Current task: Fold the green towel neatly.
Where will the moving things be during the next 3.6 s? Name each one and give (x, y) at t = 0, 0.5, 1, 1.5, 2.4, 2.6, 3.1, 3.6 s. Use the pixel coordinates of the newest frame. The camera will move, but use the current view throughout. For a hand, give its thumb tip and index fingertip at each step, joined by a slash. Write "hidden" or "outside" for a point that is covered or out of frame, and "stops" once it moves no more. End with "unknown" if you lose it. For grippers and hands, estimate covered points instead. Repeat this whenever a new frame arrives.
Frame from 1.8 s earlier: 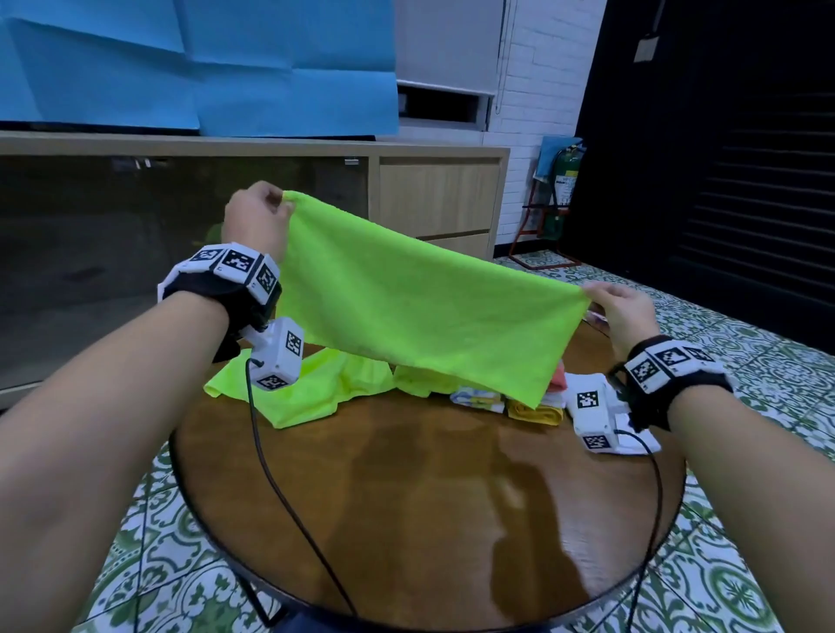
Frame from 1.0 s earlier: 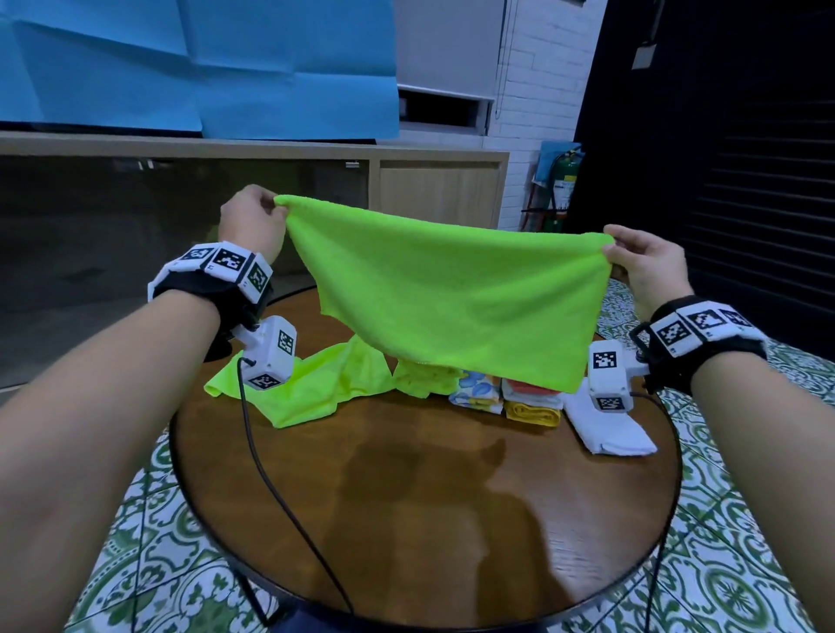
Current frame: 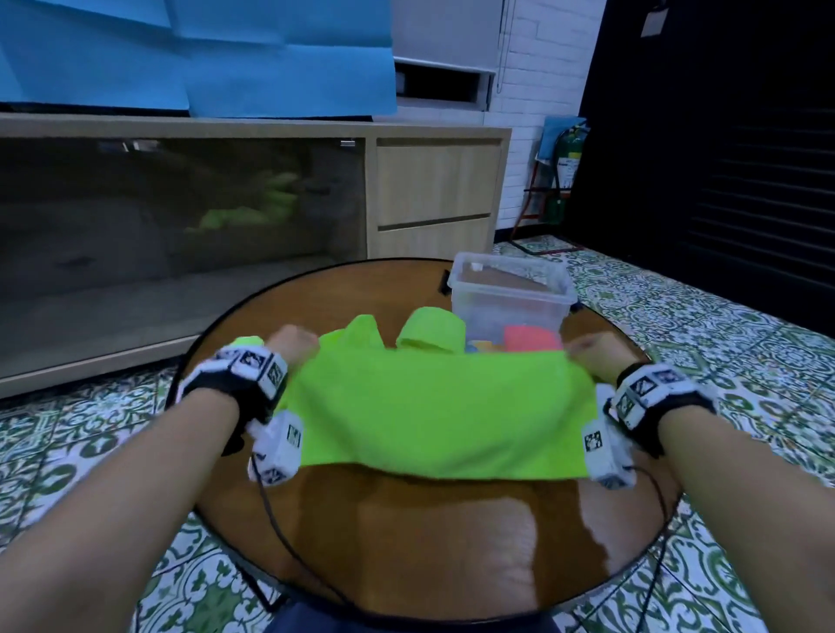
neon green towel: (441, 411) (441, 445) (435, 432) (436, 452) (437, 467) stops
left hand: (313, 345)/(311, 338) (330, 427)/(331, 407) (291, 424)/(309, 415) (258, 465)/(287, 461) (293, 521)/(287, 494) unknown
right hand: (569, 355)/(572, 353) (556, 430)/(557, 421) (575, 440)/(558, 436) (573, 486)/(569, 465) (586, 526)/(604, 519) unknown

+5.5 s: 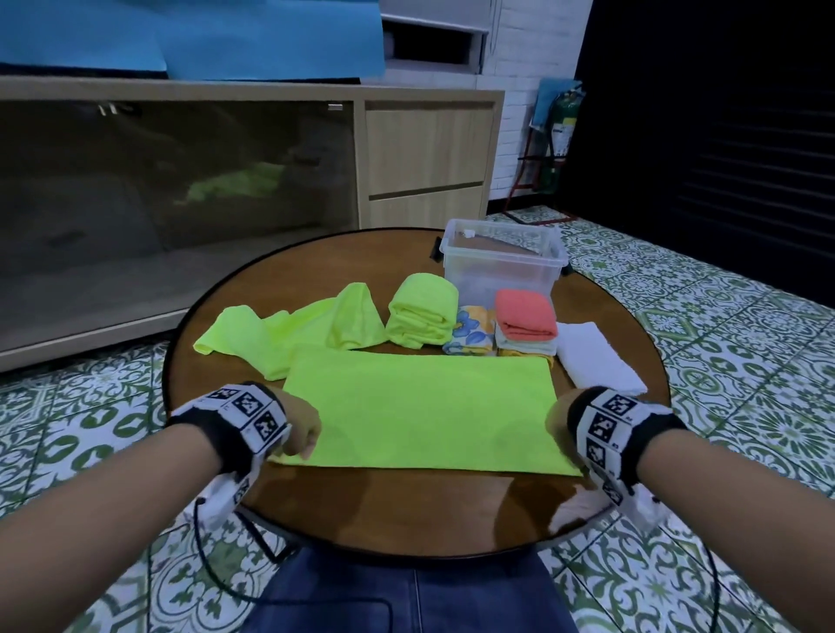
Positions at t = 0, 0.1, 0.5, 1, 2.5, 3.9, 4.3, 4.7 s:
neon green towel: hidden (421, 410) (422, 413) (420, 415) (430, 417) (431, 435) (426, 374) (429, 411)

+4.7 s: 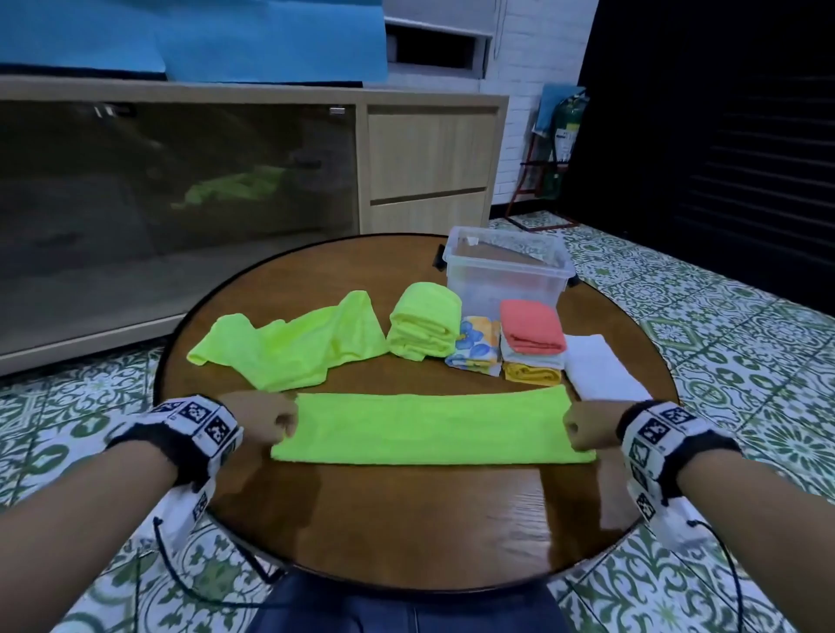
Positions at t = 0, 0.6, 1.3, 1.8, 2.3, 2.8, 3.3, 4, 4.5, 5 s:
left hand: (282, 434)/(291, 432) (325, 399)/(319, 389) (310, 393)/(293, 401) (305, 391)/(291, 393) (307, 385)/(288, 393) (378, 384)/(366, 390) (353, 404)/(341, 417) (414, 435)/(402, 399) (350, 427)/(333, 391) (447, 426)/(433, 390)
right hand: (578, 436)/(583, 436) (542, 394)/(546, 386) (565, 398)/(571, 408) (566, 403)/(575, 408) (563, 392)/(561, 395) (527, 376)/(528, 381) (522, 414)/(525, 422) (451, 425)/(467, 396) (500, 414)/(526, 393) (434, 426)/(448, 393)

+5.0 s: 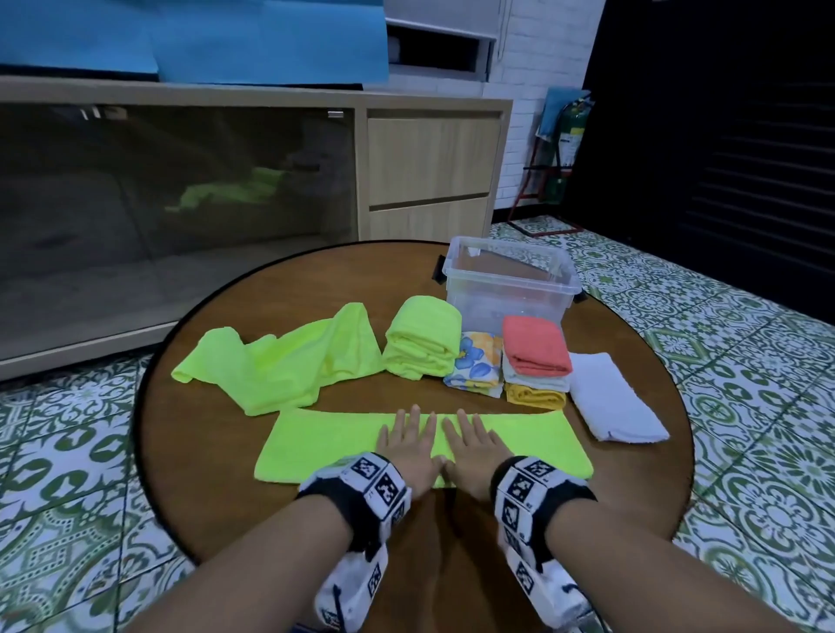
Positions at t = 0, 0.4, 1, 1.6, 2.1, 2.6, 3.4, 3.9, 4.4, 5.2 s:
neon green towel: (425, 446) (430, 449) (423, 448) (428, 445) (438, 444) (463, 446) (464, 447) (466, 447) (472, 445) (473, 444)
left hand: (444, 454)/(430, 413) (369, 447)/(354, 410) (362, 440)/(347, 400) (317, 441)/(276, 406) (322, 419)/(306, 402) (375, 432)/(362, 423) (376, 451)/(368, 412) (381, 448)/(368, 408) (401, 441)/(393, 399) (396, 442)/(399, 415)
right hand: (431, 454)/(446, 416) (495, 450)/(510, 414) (428, 452)/(443, 412) (339, 470)/(341, 420) (339, 478)/(353, 424) (390, 474)/(393, 414) (412, 467)/(390, 420) (406, 466)/(388, 418) (377, 466)/(397, 426) (411, 490)/(403, 419)

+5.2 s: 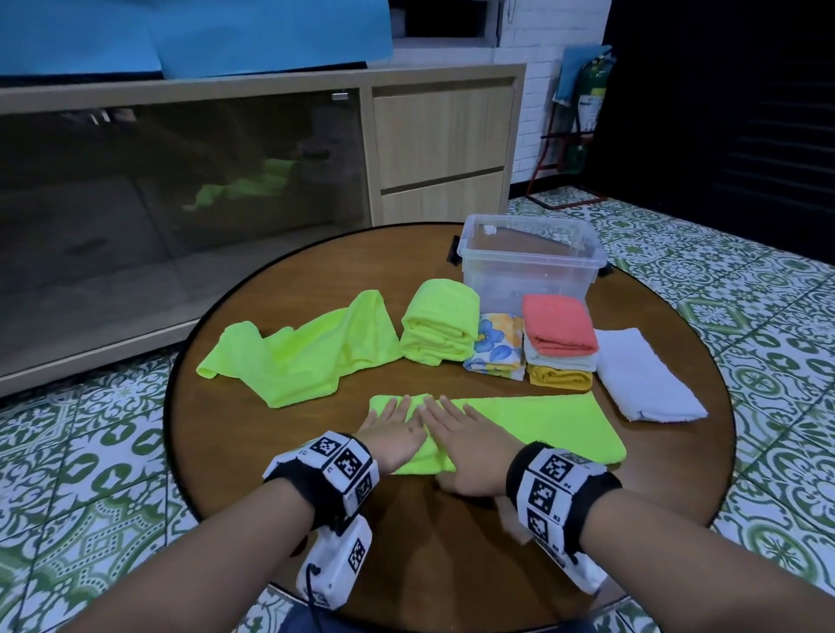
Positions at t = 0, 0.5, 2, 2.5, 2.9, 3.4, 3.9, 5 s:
neon green towel: (496, 429) (496, 428) (456, 416) (449, 420) (458, 419) (459, 417) (457, 419) (436, 416)
left hand: (416, 429)/(420, 402) (401, 425)/(410, 400) (372, 398)/(384, 354) (393, 375)/(402, 382) (450, 420)/(450, 383) (463, 422)/(456, 387) (445, 407)/(435, 369) (391, 382)/(397, 337)
right hand: (434, 477)/(422, 406) (416, 484)/(419, 415) (381, 462)/(382, 408) (432, 400)/(415, 390) (458, 431)/(465, 391) (454, 430)/(464, 392) (455, 431)/(465, 388) (455, 447)/(452, 401)

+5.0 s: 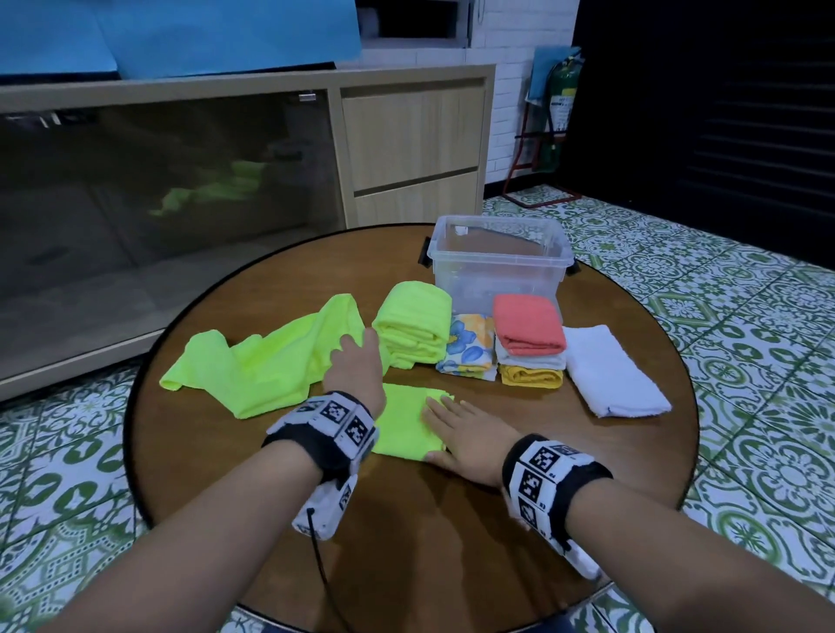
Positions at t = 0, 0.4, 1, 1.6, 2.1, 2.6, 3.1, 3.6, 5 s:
neon green towel: (407, 420) (422, 419) (415, 406) (413, 408) (421, 376) (410, 261) (415, 286) (406, 292) (418, 285)
crumpled neon green towel: (271, 362) (271, 362) (271, 362) (271, 362) (271, 362) (271, 362) (271, 362) (271, 362) (301, 312)
left hand: (360, 388)/(366, 342) (409, 382)/(411, 358) (445, 411)/(442, 379) (409, 396)/(378, 364) (432, 371)/(417, 355) (396, 259)/(400, 247) (407, 305)/(403, 279) (400, 308)/(396, 284) (264, 244)/(279, 237)
right hand: (427, 451)/(424, 404) (436, 462)/(437, 407) (442, 442)/(443, 394) (454, 416)/(442, 387) (441, 351)/(448, 348) (437, 265)/(440, 259) (436, 311)/(441, 283) (408, 311)/(420, 290) (366, 298)/(356, 246)

